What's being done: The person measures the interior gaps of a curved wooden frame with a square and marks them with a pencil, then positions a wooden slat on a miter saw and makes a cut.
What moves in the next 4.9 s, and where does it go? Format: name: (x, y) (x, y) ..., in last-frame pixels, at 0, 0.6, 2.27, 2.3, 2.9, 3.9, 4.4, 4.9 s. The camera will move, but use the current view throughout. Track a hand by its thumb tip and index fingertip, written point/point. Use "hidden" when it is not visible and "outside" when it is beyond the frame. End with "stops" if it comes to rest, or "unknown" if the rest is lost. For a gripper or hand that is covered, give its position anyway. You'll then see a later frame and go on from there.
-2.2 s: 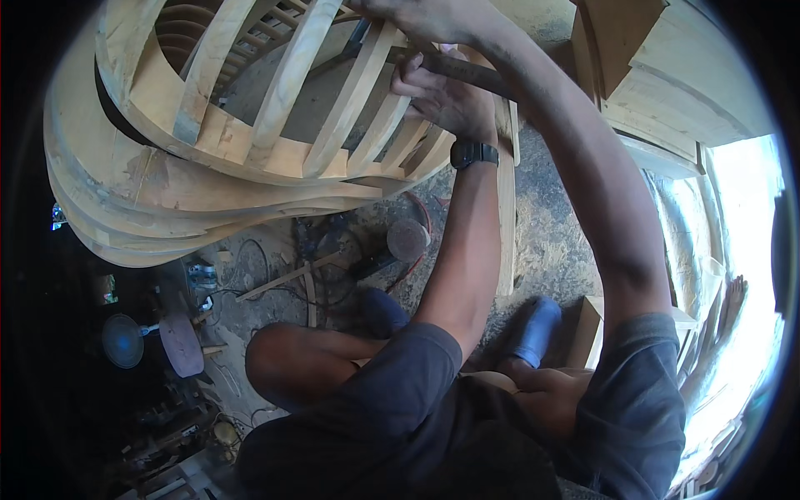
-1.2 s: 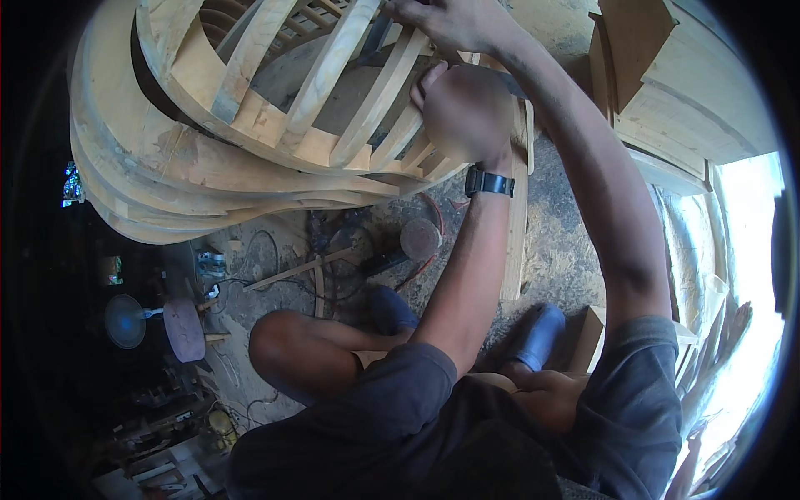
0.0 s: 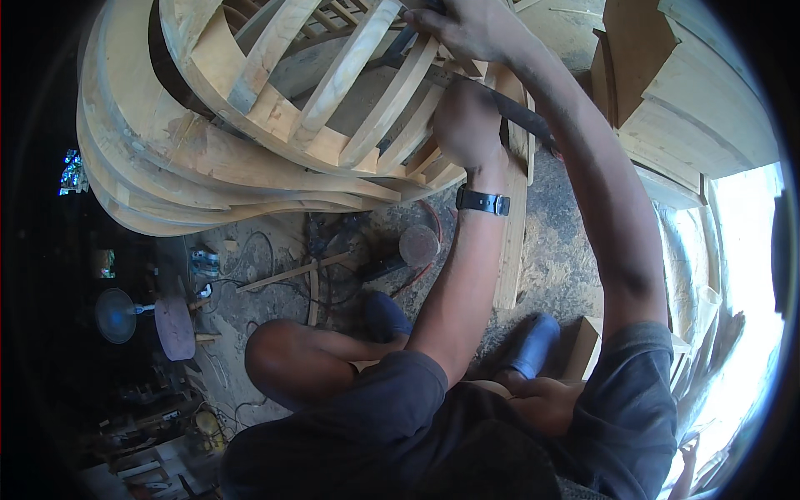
steel ruler: (490, 97) (468, 83) (475, 83) stops
left hand: (464, 80)/(459, 78) (459, 77)/(460, 74) (455, 69)/(467, 57) (455, 69)/(467, 58) (451, 67)/(466, 58) (450, 66)/(468, 52) (451, 66)/(466, 52) (452, 66)/(462, 56)

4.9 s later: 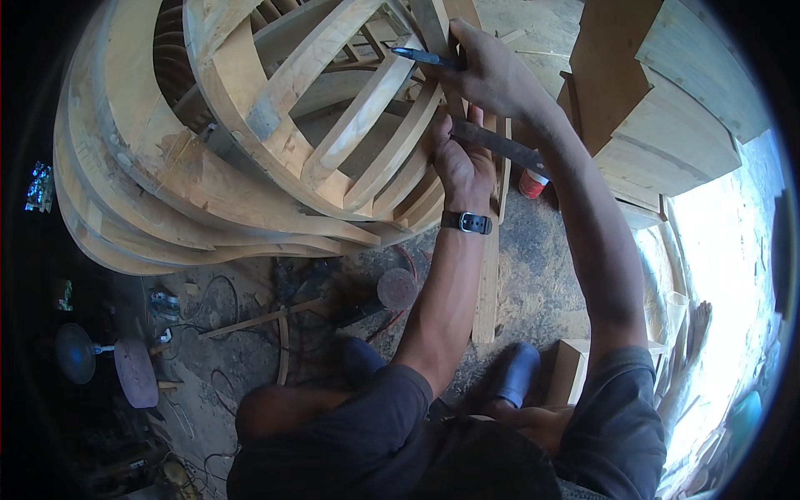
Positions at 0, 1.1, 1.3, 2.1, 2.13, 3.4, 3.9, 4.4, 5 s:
blue and black pen: (431, 57) (467, 55) (460, 67) (487, 137) (487, 136) (477, 128) (482, 126) (488, 124) (494, 90)
left hand: (443, 111)/(450, 100) (439, 113)/(455, 100) (439, 112)/(454, 98) (440, 116)/(456, 98) (439, 116)/(456, 99) (440, 115)/(462, 99) (444, 116)/(471, 98) (438, 115)/(459, 99) (462, 117)/(469, 100)
right hand: (429, 68)/(445, 52) (469, 69)/(486, 30) (460, 74)/(481, 31) (502, 153)/(488, 122) (502, 153)/(489, 122) (505, 157)/(495, 139) (483, 145)/(483, 133) (513, 144)/(508, 120) (469, 141)/(479, 140)

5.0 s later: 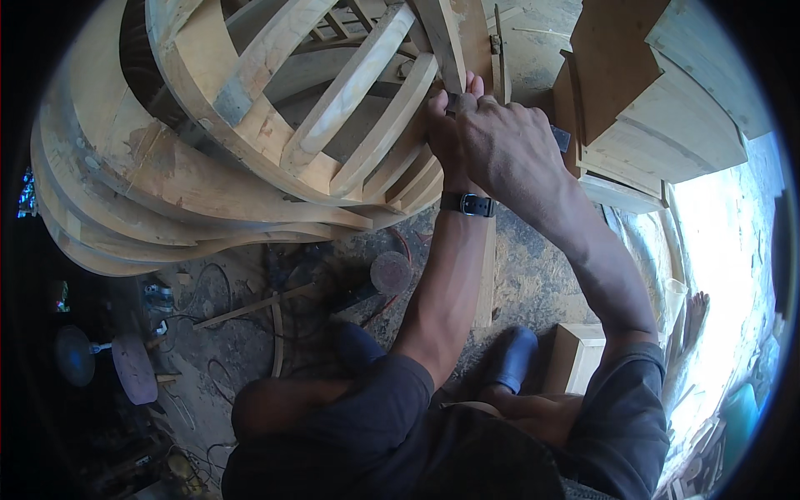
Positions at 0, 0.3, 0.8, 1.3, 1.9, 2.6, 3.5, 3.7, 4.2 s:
steel ruler: (460, 104) (461, 100) (466, 107) (462, 107) (470, 113) (464, 169) (475, 192) (478, 195) (494, 168)
blue and black pen: (495, 66) (499, 46) (504, 11) (464, 18) hidden hidden hidden hidden hidden
left hand: (458, 94)/(466, 76) (443, 94)/(466, 74) (434, 90)/(450, 73) (431, 84)/(444, 71) (440, 94)/(457, 86) (474, 169)/(464, 148) (466, 187)/(447, 162) (458, 187)/(443, 162) (460, 142)/(442, 117)
right hand: (467, 120)/(477, 118) (467, 119)/(476, 115) (493, 37)/(504, 13) (441, 40)/(445, 24) (441, 35)/(442, 7) (439, 35)/(445, 19) (440, 39)/(444, 19) (437, 30)/(439, 0) (439, 38)/(444, 17)

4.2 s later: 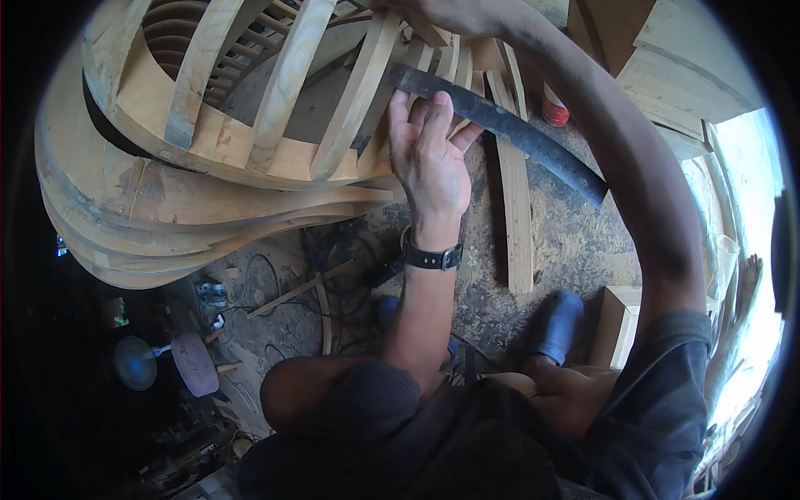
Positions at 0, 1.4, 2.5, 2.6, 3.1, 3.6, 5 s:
steel ruler: (492, 117) (439, 34) (444, 39) (443, 40) (446, 44) (429, 27) (432, 26)
left hand: (444, 96)/(423, 73) (399, 31)/(404, 11) (395, 9)/outside (395, 12)/outside (393, 13)/(406, 2) (416, 41)/(409, 6) (417, 36)/outside
right hand: outside outside outside outside (472, 24)/outside (490, 44)/(492, 22) outside

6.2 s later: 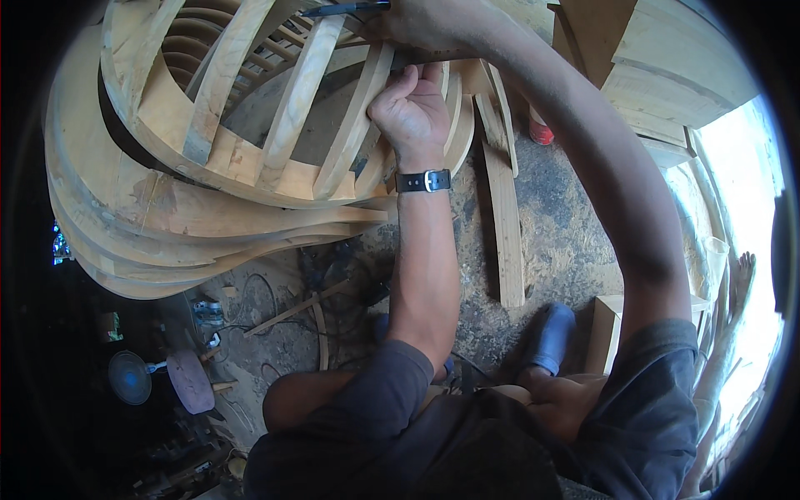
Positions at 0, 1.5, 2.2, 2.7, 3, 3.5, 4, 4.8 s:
blue and black pen: (348, 7) (431, 77) (431, 80) (433, 80) (437, 81) (436, 81) (432, 78) (428, 72)
left hand: (411, 67)/(390, 32) (384, 80)/(375, 38) (382, 78)/(371, 33) (388, 80)/(377, 37) (391, 78)/(374, 36) (385, 76)/(374, 35) (385, 75)/(375, 37) (388, 72)/(381, 31)
right hand: (376, 17)/outside (420, 87)/(406, 70) (421, 88)/(407, 67) (418, 84)/(409, 74) (425, 87)/(408, 65) (419, 86)/(409, 72) (421, 85)/(407, 64) (419, 82)/(406, 56)

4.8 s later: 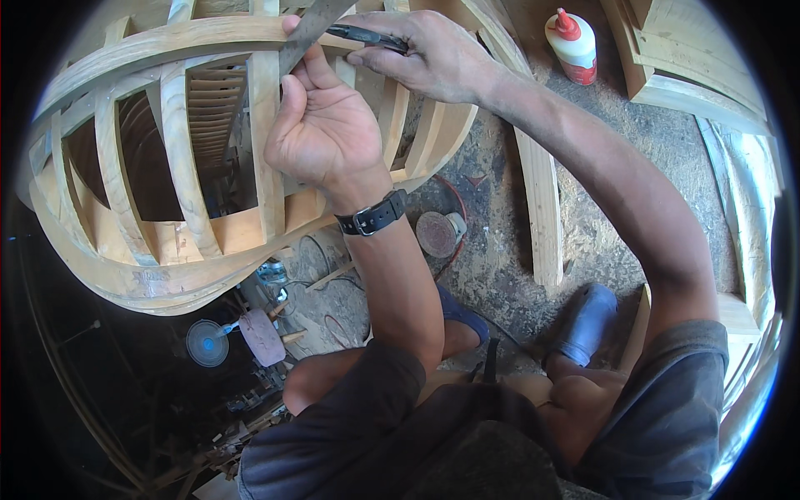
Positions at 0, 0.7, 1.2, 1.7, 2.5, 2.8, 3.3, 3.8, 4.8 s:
steel ruler: (304, 37) (304, 41) (321, 32) (326, 31) (324, 26) stops
blue and black pen: (369, 36) (369, 42) (383, 39) (399, 32) (405, 26) (403, 24) (406, 14) stops
left hand: (279, 87)/(265, 30) (281, 83)/(263, 33) (290, 73)/(276, 30) (298, 70)/(284, 27) (297, 59)/(280, 26) (302, 57)/(282, 24) (299, 60)/(281, 20) (284, 58)/(282, 21) (287, 60)/(306, 29)
right hand: (356, 58)/(335, 27) (371, 58)/(347, 31) (371, 58)/(354, 22) (384, 53)/(370, 24) (384, 55)/(378, 17) (385, 47)/(377, 8) (384, 36)/(384, 13) (378, 37)/(390, 20) (382, 32)/(380, 17)

